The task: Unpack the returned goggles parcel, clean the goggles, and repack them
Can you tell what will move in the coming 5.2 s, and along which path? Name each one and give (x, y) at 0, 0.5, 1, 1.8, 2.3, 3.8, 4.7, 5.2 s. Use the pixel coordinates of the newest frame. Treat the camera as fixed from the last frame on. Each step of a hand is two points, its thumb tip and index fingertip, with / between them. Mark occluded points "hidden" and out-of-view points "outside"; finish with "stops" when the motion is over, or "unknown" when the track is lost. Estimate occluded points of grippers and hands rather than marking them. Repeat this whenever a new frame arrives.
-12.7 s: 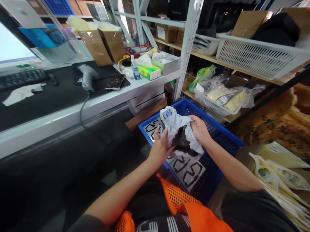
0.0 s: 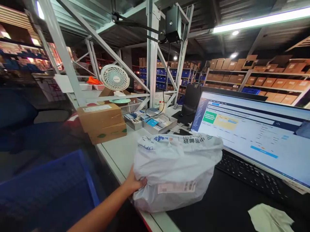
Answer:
large gray-white China Post mailer bag: (177, 172) (182, 175) (173, 178) (192, 187) (194, 182) (179, 184) (180, 213) (176, 208)
taped brown cardboard box with green logo: hidden hidden hidden hidden hidden (179, 188) (186, 179) (185, 174)
black utility knife: hidden hidden (194, 180) (300, 178) hidden hidden hidden hidden
left hand: (148, 177)/(144, 160) (161, 173)/(164, 147) (168, 138)/(166, 141) (176, 144)/(178, 148) (178, 139)/(179, 144) (153, 136)/(153, 133) (197, 150)/(194, 148) (177, 130)/(175, 132)

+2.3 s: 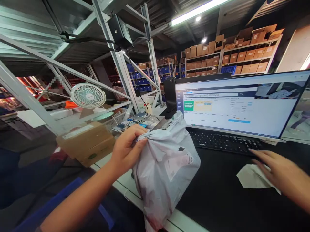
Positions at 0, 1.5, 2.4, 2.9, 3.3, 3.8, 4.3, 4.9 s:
large gray-white China Post mailer bag: (166, 169) (167, 174) (170, 198) (170, 195) (167, 197) (182, 137) (175, 198) (158, 222)
taped brown cardboard box with green logo: hidden (168, 178) (173, 168) (174, 164) (174, 167) (187, 174) (176, 162) (180, 181)
left hand: (146, 137)/(147, 141) (136, 140)/(137, 138) (178, 139)/(176, 139) (158, 127)/(158, 130) (166, 145)/(165, 145) (175, 162)/(184, 158) (142, 188)/(146, 156) (136, 221)/(141, 167)

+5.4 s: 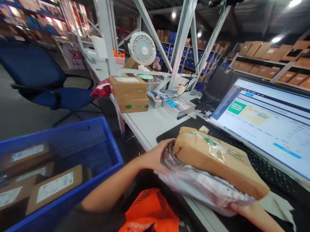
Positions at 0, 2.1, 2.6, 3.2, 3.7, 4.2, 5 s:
large gray-white China Post mailer bag: (201, 187) (184, 175) (178, 183) (235, 213) outside outside outside
taped brown cardboard box with green logo: (218, 161) (199, 148) (206, 154) (241, 159) (250, 167) (263, 178) (248, 175)
left hand: (170, 177)/(174, 138) (169, 151)/(174, 139) (178, 152)/(175, 153) (235, 153)/(231, 151) (252, 168)/(249, 164) (275, 189)/(260, 183) (244, 189)/(228, 194)

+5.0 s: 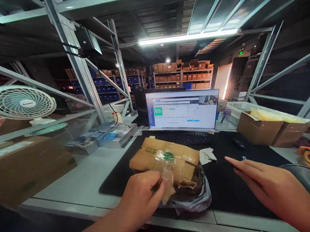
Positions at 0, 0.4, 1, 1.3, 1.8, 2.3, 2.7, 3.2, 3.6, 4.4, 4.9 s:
large gray-white China Post mailer bag: (194, 197) (188, 196) (182, 209) (176, 219) (169, 216) outside outside (151, 178) stops
taped brown cardboard box with green logo: (165, 162) (165, 159) (164, 163) (165, 164) (162, 163) (137, 182) (133, 183) (129, 181) (122, 179) stops
black utility knife: (195, 151) (196, 141) (189, 168) (194, 175) (208, 164) (175, 149) (130, 166) (135, 137) (136, 146) (132, 150) (146, 127)
left hand: (161, 177)/(153, 193) (182, 166)/(178, 159) (161, 161)/(159, 162) (160, 162)/(156, 159) (154, 162)/(153, 159) (123, 185)/(124, 171) (116, 187)/(118, 184) (113, 188)/(120, 180) (106, 185)/(115, 175) (104, 182)/(115, 171) (99, 184)/(112, 170)
right hand: (241, 175)/(225, 161) (193, 148)/(190, 143) (185, 173)/(182, 151) (206, 165)/(203, 168) (226, 168)/(223, 171) (173, 150)/(170, 148) (138, 152)/(136, 159) (140, 131)/(141, 136) (136, 137)/(140, 139) (136, 139)/(137, 144) (148, 123)/(150, 126)

